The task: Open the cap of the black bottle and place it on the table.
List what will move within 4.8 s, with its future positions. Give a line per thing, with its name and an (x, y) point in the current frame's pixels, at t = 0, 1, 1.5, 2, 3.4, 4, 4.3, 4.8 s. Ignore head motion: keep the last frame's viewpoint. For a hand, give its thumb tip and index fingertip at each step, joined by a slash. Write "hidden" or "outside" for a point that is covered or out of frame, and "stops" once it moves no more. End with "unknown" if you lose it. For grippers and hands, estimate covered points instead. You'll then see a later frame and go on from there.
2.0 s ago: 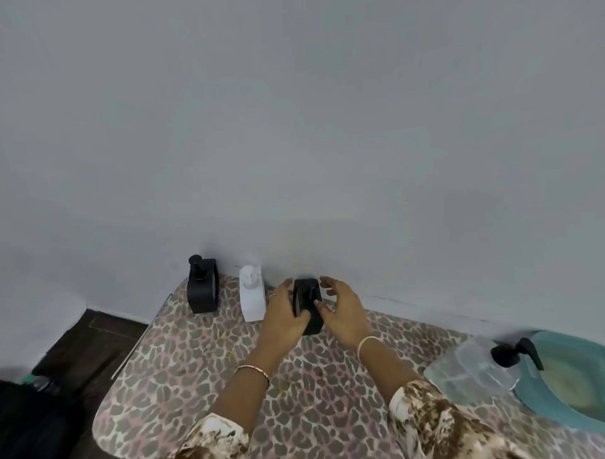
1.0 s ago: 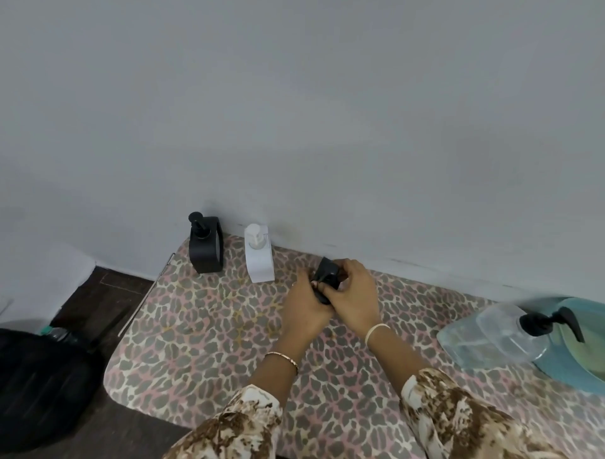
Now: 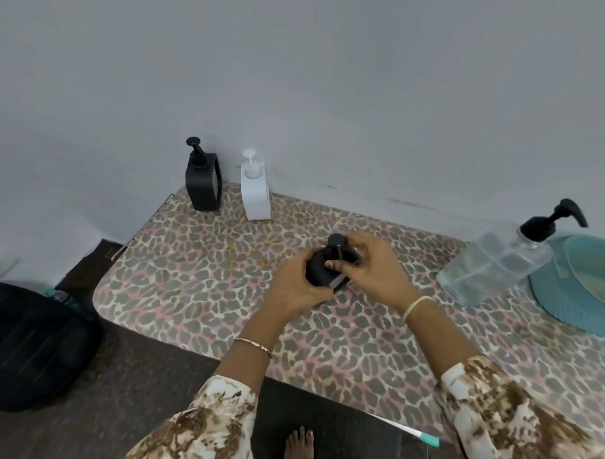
black square bottle: (328, 269) (329, 279) (327, 284) (327, 283) (328, 284) (329, 283) stops
small black pump cap: (337, 246) (338, 255) (337, 257) (336, 262) (335, 261) (345, 253) (392, 261) (459, 308)
right hand: (328, 261)/(337, 254) (321, 257)/(341, 251) (322, 258)/(341, 246) (312, 261)/(323, 243) (314, 263)/(338, 248) (328, 251)/(339, 235) (378, 237)/(382, 229) (452, 294)/(473, 289)

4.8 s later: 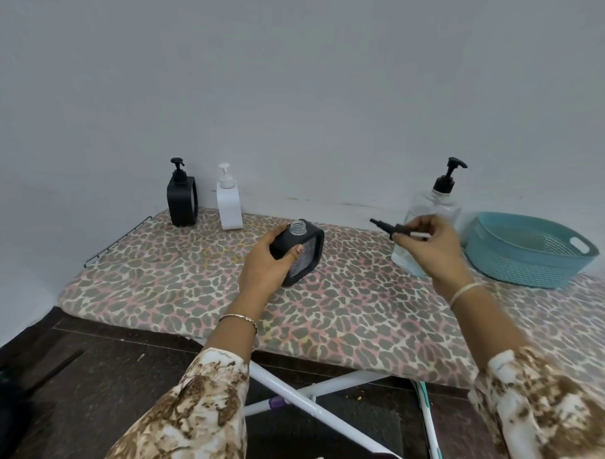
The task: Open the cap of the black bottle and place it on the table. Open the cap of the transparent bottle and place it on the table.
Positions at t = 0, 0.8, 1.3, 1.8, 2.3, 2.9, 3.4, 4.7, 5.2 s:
small black pump cap: (397, 230) (360, 254) (372, 254) stops
transparent bottle: (430, 220) (430, 220) (430, 220) (430, 220) (438, 231) (437, 249) (428, 255) (426, 260) (426, 261)
large black pump cap with long tube: (448, 176) (448, 176) (448, 176) (448, 176) (448, 175) (450, 186) (447, 191) stops
left hand: (298, 244)/(283, 223) (298, 247)/(284, 222) (306, 245)/(283, 215) (430, 226)/(394, 185) (459, 223)/(417, 193) (463, 241)/(426, 202) (437, 254)/(429, 211) (455, 246)/(435, 214) (455, 247)/(445, 217)
right hand: (394, 234)/(408, 226) (357, 264)/(364, 256) (378, 232)/(380, 230) (433, 175)/(450, 174) (431, 177)/(443, 177) (430, 187)/(438, 186) (435, 210)/(433, 188) (424, 206)/(442, 198) (414, 203)/(426, 192)

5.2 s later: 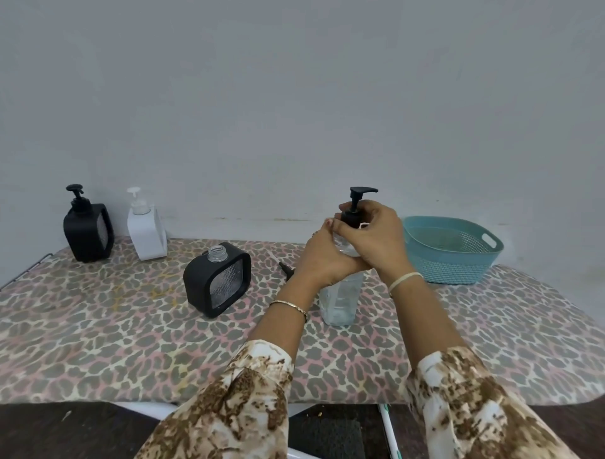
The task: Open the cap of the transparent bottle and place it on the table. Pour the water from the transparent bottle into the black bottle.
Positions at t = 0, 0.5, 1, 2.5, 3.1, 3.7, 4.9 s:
transparent bottle: (342, 279) (342, 277) (345, 275) (349, 275) (343, 273) (330, 263) (263, 274)
large black pump cap with long tube: (354, 207) (348, 199) (438, 131) (386, 288) (385, 294) stops
left hand: (372, 260)/(361, 231) (370, 259)/(351, 226) (373, 261)/(354, 227) (379, 243)/(344, 223) (320, 231)/(282, 203) (226, 289)/(199, 260) (231, 281)/(207, 252)
right hand: (328, 219)/(341, 207) (340, 213)/(346, 206) (425, 128)/(417, 140) (372, 285)/(387, 284) (319, 272)/(359, 243) (312, 269)/(346, 250) (274, 293)/(277, 261)

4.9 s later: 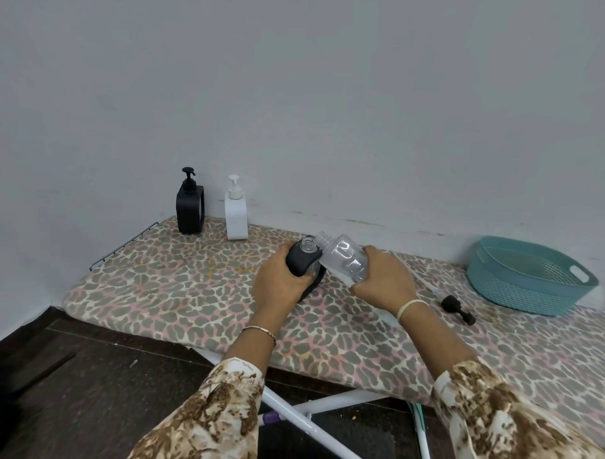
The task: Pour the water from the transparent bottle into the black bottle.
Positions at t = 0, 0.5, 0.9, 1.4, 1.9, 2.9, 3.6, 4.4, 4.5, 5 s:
transparent bottle: (354, 267) (353, 259) (352, 256) stops
left hand: (317, 269)/(297, 240) (315, 268)/(296, 240) (314, 269)/(296, 239) (314, 269)/(296, 240) (315, 271)/(296, 241) (312, 276)/(296, 238) (309, 278)/(296, 235) (308, 281)/(298, 235) (308, 281)/(299, 235) (307, 289)/(298, 236)
right hand: (355, 286)/(359, 258) (362, 276)/(363, 253) (368, 271)/(364, 248) (369, 267)/(366, 248) (369, 264)/(366, 246) stops

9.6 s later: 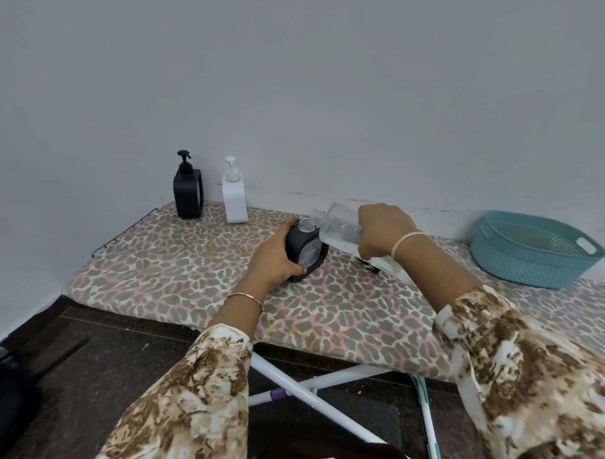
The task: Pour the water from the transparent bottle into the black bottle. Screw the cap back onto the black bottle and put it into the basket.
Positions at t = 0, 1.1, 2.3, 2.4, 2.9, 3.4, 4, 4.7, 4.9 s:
black square bottle: (306, 249) (308, 249) (307, 248) (308, 248) (305, 247) (306, 248) (316, 260) stops
small black pump cap: (371, 266) (371, 266) (359, 250) (364, 250) (360, 243) (360, 189) (367, 177) (312, 218) (317, 220)
transparent bottle: (352, 232) (428, 246) (428, 241) stops
left hand: (304, 271)/(296, 218) (302, 269)/(296, 218) (303, 272)/(290, 219) (302, 271)/(291, 219) (298, 271)/(296, 218) (299, 271)/(297, 218) (309, 284)/(306, 230) (309, 282)/(302, 231) (318, 267)/(307, 230)
right hand: (372, 242)/(366, 231) (404, 242)/(431, 228) (355, 271)/(357, 241) (358, 277)/(356, 246) (358, 265)/(356, 246) (351, 200)/(364, 185) (357, 169)/(368, 177) (308, 227)/(314, 221) (317, 230)/(313, 218)

